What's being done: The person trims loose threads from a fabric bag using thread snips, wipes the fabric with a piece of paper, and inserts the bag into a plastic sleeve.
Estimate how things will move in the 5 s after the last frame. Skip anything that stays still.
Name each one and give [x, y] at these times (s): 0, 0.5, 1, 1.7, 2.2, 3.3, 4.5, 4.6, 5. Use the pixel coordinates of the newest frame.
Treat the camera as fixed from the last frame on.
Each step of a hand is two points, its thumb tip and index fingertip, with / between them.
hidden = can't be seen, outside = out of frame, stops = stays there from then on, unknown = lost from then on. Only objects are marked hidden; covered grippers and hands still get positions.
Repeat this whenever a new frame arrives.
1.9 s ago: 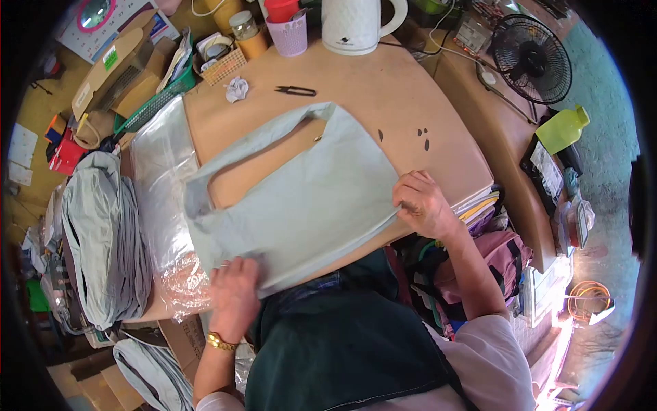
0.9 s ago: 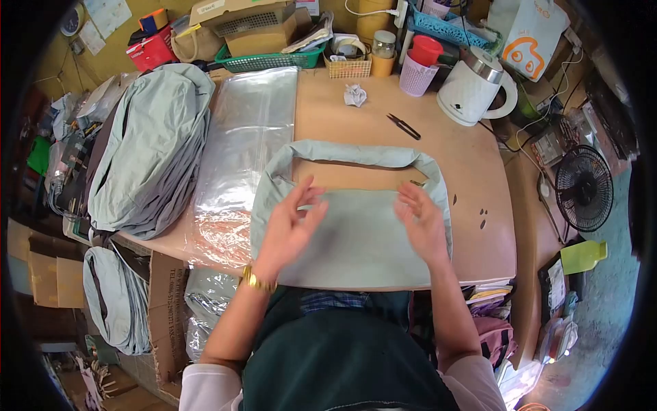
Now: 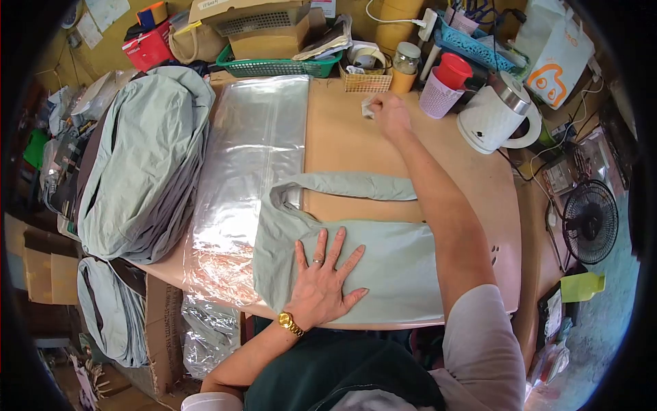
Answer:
pale green fabric shoulder bag: [359, 262] [359, 262] [359, 262] [359, 262] [359, 262] [359, 262] [351, 278] stops
crumpled white paper: [370, 107] [389, 218] [381, 218] [369, 217] [382, 221] [365, 233] [362, 234] [362, 234] [359, 238]
left hand: [366, 292]/[361, 247] [379, 290]/[371, 241] [374, 292]/[366, 244] [374, 293]/[365, 245] [374, 293]/[366, 245] [368, 306]/[368, 262] [341, 241]/[335, 236] [316, 243]/[309, 242] [261, 255]/[261, 248]
right hand: [371, 107]/[373, 98] [392, 243]/[389, 237] [379, 234]/[377, 234] [374, 237]/[370, 237] [379, 231]/[378, 234] [369, 248]/[366, 245] [369, 241]/[367, 241] [369, 240]/[368, 239] [367, 247]/[365, 244]

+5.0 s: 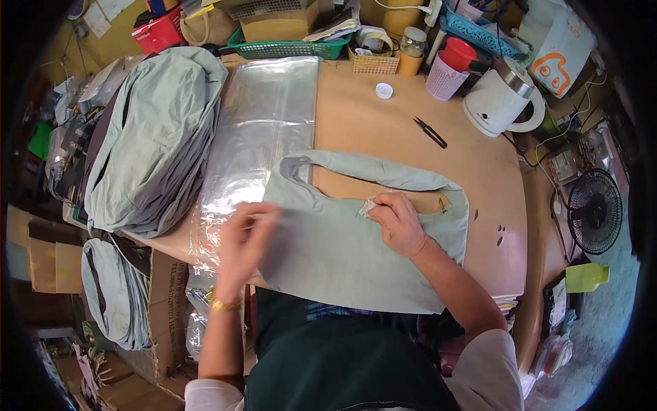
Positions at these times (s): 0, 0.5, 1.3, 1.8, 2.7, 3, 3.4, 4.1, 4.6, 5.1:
pale green fabric shoulder bag: [359, 250] [359, 250] [365, 249] [366, 254] [363, 254] [364, 255] [362, 249] [362, 239] [381, 211] [379, 228]
crumpled white paper: [368, 208] [362, 206] [391, 184] [377, 193] [361, 210] [368, 209] [366, 159] [360, 88] stops
left hand: [270, 218]/[270, 212] [330, 206]/[321, 212] [365, 209]/[369, 185] [358, 254]/[363, 227] [358, 253]/[365, 225] [359, 253]/[366, 225] [364, 252]/[373, 219] [368, 238]/[361, 201] [246, 264]/[235, 225] [261, 249]/[252, 234]
right hand: [375, 216]/[373, 213] [378, 216]/[374, 212] [401, 187]/[403, 182] [387, 190]/[386, 185] [373, 218]/[373, 219] [380, 219]/[380, 221] [392, 175]/[388, 174] [386, 235]/[403, 196] [426, 218]/[443, 187] [317, 259]/[332, 204]

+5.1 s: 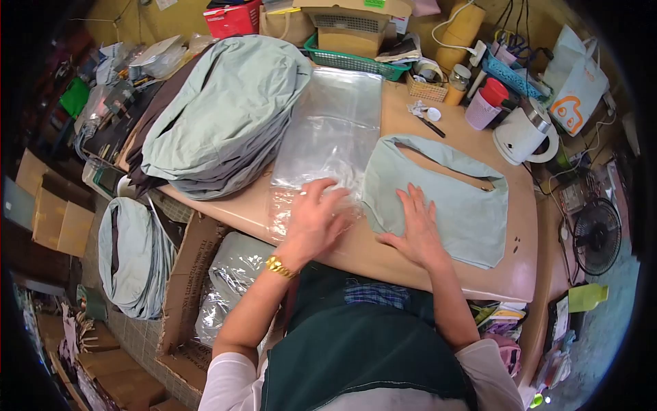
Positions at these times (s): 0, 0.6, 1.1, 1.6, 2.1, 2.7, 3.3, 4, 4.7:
clear plastic sleeve: [326, 154] [327, 149] [330, 150] [327, 157] [325, 152] [325, 153] [319, 161] [164, 298] [303, 270]
left hand: [343, 214]/[340, 199] [355, 217]/[357, 213] [307, 213]/[313, 199] [305, 176]/[290, 142] [304, 174]/[299, 174] [293, 210]/[289, 189] [281, 240]/[280, 254] [83, 383]/[87, 380] [399, 255]/[387, 226]
right hand: [381, 235]/[401, 189] [466, 236]/[484, 218] [306, 178]/[309, 167] [307, 280]/[303, 270] [307, 218]/[302, 193] [285, 191]/[297, 157] [277, 195]/[288, 149] [282, 183]/[290, 144] [392, 258]/[387, 262]

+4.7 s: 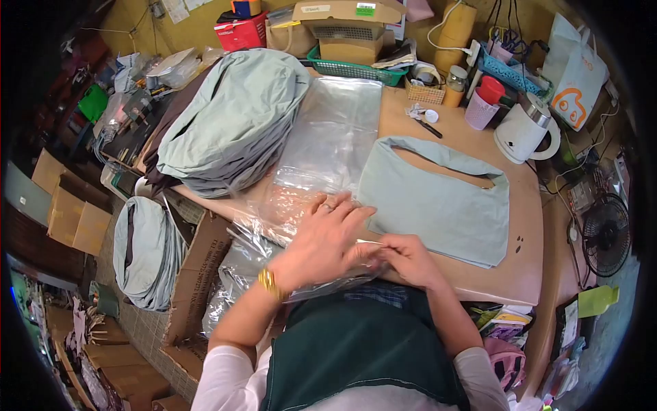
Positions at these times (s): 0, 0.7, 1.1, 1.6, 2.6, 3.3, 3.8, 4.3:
clear plastic sleeve: [298, 262] [372, 249] [353, 257] [368, 256] [364, 256] [380, 255] [425, 252] [375, 235]
left hand: [374, 241]/[364, 214] [362, 206]/[363, 217] [374, 205]/[383, 228] [366, 211]/[366, 217] [361, 202]/[354, 212] [294, 157]/[294, 165] [338, 215]/[346, 213] [291, 150]/[308, 157]
right hand: [377, 250]/[372, 253] [375, 228]/[390, 236] [364, 225]/[378, 238] [389, 220]/[395, 229] [413, 310]/[410, 294] [493, 295]/[480, 292] [510, 249]/[498, 252] [464, 275]/[452, 275]

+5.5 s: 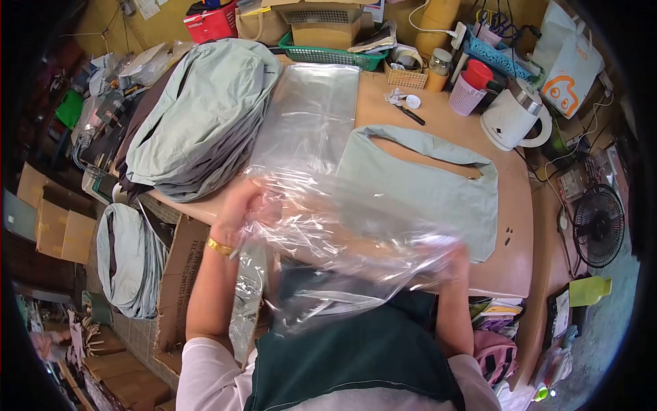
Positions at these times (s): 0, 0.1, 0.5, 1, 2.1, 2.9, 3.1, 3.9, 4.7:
pale green fabric shoulder bag: [416, 199] [416, 199] [416, 199] [416, 199] [416, 199] [420, 221] [446, 227] [455, 206] [319, 132]
clear plastic sleeve: [344, 252] [365, 280] [379, 251] [379, 250] [328, 133] [367, 146] [377, 166] [294, 130] [338, 144]
left hand: [238, 172]/[237, 171] [290, 243]/[298, 243] [286, 218]/[293, 222] [285, 254]/[290, 253] [381, 215]/[370, 207] [399, 237]/[374, 192] [400, 262]/[396, 226] [275, 179]/[282, 160] [399, 204]/[429, 188]
right hand: [446, 237]/[434, 251] [488, 236]/[474, 242] [495, 219]/[468, 219] [479, 227]/[460, 225] [403, 220]/[408, 188] [462, 276]/[460, 268] [448, 200]/[442, 189] [477, 198]/[482, 182] [371, 127]/[377, 109]

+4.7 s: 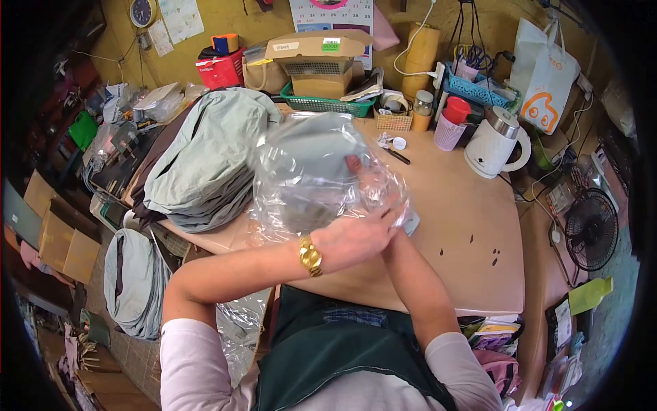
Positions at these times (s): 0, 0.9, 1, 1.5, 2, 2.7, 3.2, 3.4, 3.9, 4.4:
pale green fabric shoulder bag: [313, 175] [402, 236] [405, 230] [410, 227] [401, 232] [407, 244] [440, 233] [450, 239] [442, 248] [428, 251]
clear plastic sleeve: [326, 183] [412, 244] [412, 238] [416, 232] [408, 236] [408, 255] [444, 245] [448, 248] [440, 257] [427, 261]
left hand: [377, 230]/[403, 215] [364, 321]/[377, 313] [355, 323]/[370, 307] [367, 303]/[353, 281] [390, 266]/[390, 246] [465, 241]/[463, 230] [457, 290]/[479, 245] [384, 256]/[365, 234] [378, 285]/[378, 281] [380, 302]/[382, 288]
right hand: [354, 168]/[359, 153] [437, 182]/[440, 172] [440, 190]/[444, 169] [416, 237]/[412, 210] [381, 234]/[387, 203] [365, 247]/[355, 218] [418, 216]/[430, 190] [393, 237]/[400, 206] [381, 235]/[395, 205] [365, 223]/[369, 199]

